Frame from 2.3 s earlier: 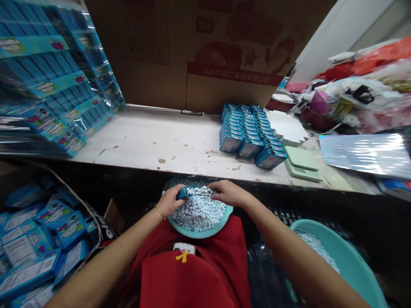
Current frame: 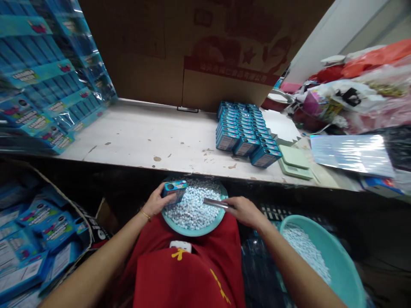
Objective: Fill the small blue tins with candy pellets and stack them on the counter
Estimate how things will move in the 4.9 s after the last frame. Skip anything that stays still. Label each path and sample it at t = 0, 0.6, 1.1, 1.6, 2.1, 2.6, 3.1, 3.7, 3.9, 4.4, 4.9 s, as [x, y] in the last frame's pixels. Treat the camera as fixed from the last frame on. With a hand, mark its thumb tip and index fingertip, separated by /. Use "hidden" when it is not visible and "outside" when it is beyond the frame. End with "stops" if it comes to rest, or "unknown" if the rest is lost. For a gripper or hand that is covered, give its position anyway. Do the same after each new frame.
small blue candy tin: [174, 190] [173, 190] [179, 193] [181, 190] [182, 195] [172, 190] [180, 191] [176, 195] [176, 194] [175, 189] [181, 194]
narrow metal scoop: [216, 204] [201, 200] [196, 190] [205, 194] [204, 205] [202, 196] [194, 188] [214, 202] [208, 206] [204, 201] [192, 194]
left hand: [176, 195]/[175, 186] [176, 193]/[174, 185] [183, 199]/[185, 187] [181, 197]/[181, 185] [184, 193]/[182, 188] [173, 195]/[171, 184] [182, 196]/[182, 185] [175, 200]/[175, 189] [178, 199]/[176, 189] [176, 196]/[174, 186] [179, 200]/[182, 189]
right hand: [223, 207]/[217, 205] [207, 206]/[204, 199] [205, 197]/[202, 195] [217, 200]/[211, 197] [202, 208]/[200, 202] [208, 203]/[203, 197] [204, 193]/[202, 193] [223, 206]/[218, 203] [214, 211]/[210, 208] [211, 208]/[207, 202] [198, 199]/[200, 198]

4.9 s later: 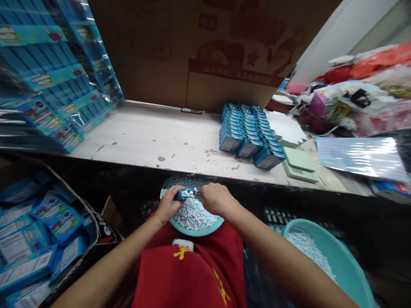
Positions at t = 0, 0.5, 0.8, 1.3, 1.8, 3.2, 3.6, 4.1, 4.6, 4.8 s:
small blue candy tin: [184, 194] [178, 190] [198, 179] [228, 146] stops
small blue candy tin: hidden hidden hidden hidden hidden [171, 216] [173, 226] [185, 227] [167, 204] [180, 203]
narrow metal scoop: [195, 193] [215, 192] [200, 168] [234, 140] [208, 204] [182, 203] [208, 194] [196, 198] [223, 213] [214, 209]
left hand: [182, 200]/[185, 189] [174, 197]/[179, 186] [205, 180]/[205, 168] [124, 181]/[115, 167] [72, 256]/[60, 235] [168, 224]/[171, 203] [175, 217]/[182, 214] [183, 244]/[188, 212] [171, 206]/[174, 198] [181, 202]/[183, 197]
right hand: [201, 198]/[202, 198] [222, 200]/[218, 193] [215, 183]/[210, 166] [241, 151]/[240, 138] [208, 216]/[208, 209] [184, 224]/[183, 207] [213, 206]/[210, 207] [198, 212]/[195, 215] [234, 218]/[226, 216] [222, 211]/[216, 210]

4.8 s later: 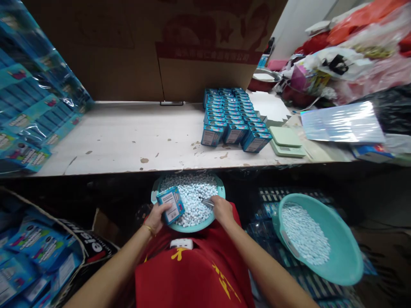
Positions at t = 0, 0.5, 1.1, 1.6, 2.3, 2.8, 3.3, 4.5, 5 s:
small blue candy tin: [170, 204] [164, 198] [170, 192] [173, 191] [172, 197] [167, 196] [172, 193] [164, 196] [168, 195]
narrow metal scoop: [207, 202] [196, 196] [188, 187] [182, 187] [198, 197] [186, 187] [181, 187] [198, 195] [187, 189]
left hand: [172, 203]/[174, 196] [166, 200]/[167, 192] [171, 201]/[174, 184] [173, 200]/[176, 184] [172, 198]/[172, 191] [170, 202]/[172, 186] [171, 202]/[175, 185] [166, 200]/[165, 189] [169, 203]/[172, 186]
right hand: [216, 203]/[210, 202] [205, 198]/[198, 195] [203, 183]/[195, 185] [197, 180]/[192, 181] [199, 197]/[194, 195] [202, 186]/[197, 187] [192, 183]/[189, 182] [205, 196]/[200, 195] [201, 187]/[193, 189]

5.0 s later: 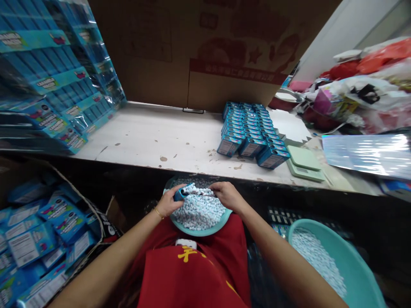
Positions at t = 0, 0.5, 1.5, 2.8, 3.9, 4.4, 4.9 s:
small blue candy tin: [182, 193] [184, 194] [181, 193] [181, 193] [182, 194] [181, 191] [191, 189]
narrow metal scoop: [201, 191] [193, 190] [209, 202] [205, 189] [200, 191] [199, 194] [219, 195]
left hand: [182, 202]/[186, 186] [182, 202]/[188, 187] [185, 199]/[183, 188] [182, 201]/[183, 187] [182, 201]/[183, 186] [181, 199]/[181, 185] [186, 196]/[197, 182]
right hand: [215, 192]/[207, 192] [205, 189]/[201, 191] [212, 203]/[208, 201] [222, 190]/[213, 189] [218, 197]/[209, 190] [215, 199]/[207, 193] [238, 203]/[230, 199]

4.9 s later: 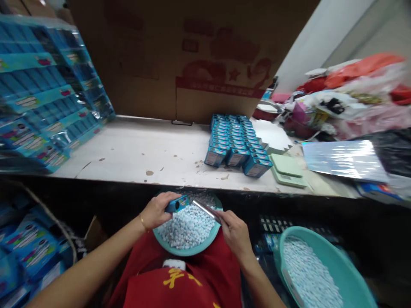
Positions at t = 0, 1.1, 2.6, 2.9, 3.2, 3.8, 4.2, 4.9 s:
small blue candy tin: [178, 204] [237, 163] stops
small blue candy tin: hidden hidden hidden [134, 266] [142, 235] [169, 210] [172, 212] [173, 211]
narrow metal scoop: [205, 210] [225, 228] [204, 225] [214, 228] [195, 216] [195, 206] [186, 209] [199, 220]
left hand: [171, 213]/[182, 198] [235, 166]/[231, 161] unknown
right hand: [224, 218]/[216, 213] [235, 235]/[227, 232] [216, 231]/[211, 227] [226, 234]/[218, 230] [202, 219]/[196, 214] [206, 211]/[200, 209] [200, 208]/[195, 209] [205, 223]/[199, 219]

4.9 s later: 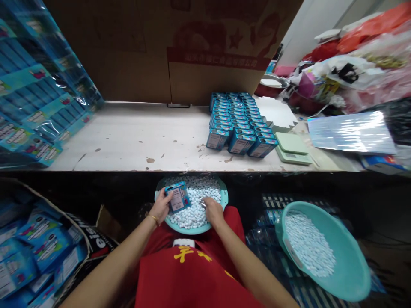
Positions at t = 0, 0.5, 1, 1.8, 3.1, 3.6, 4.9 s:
small blue candy tin: [177, 197] [168, 194] [177, 194] [174, 198] [173, 196] [174, 199] [171, 196]
narrow metal scoop: [203, 203] [199, 194] [190, 191] [209, 205] [187, 192] [202, 202] [189, 194]
left hand: [174, 192]/[173, 189] [166, 195]/[164, 185] [180, 200]/[180, 188] [171, 192]/[170, 188] [176, 201]/[176, 190] [172, 195]/[170, 189] [175, 201]/[175, 190]
right hand: [210, 205]/[203, 202] [211, 196]/[205, 195] [207, 189]/[200, 191] [220, 206]/[213, 205] [200, 190]/[196, 191] [212, 205]/[204, 202] [205, 193]/[198, 195]

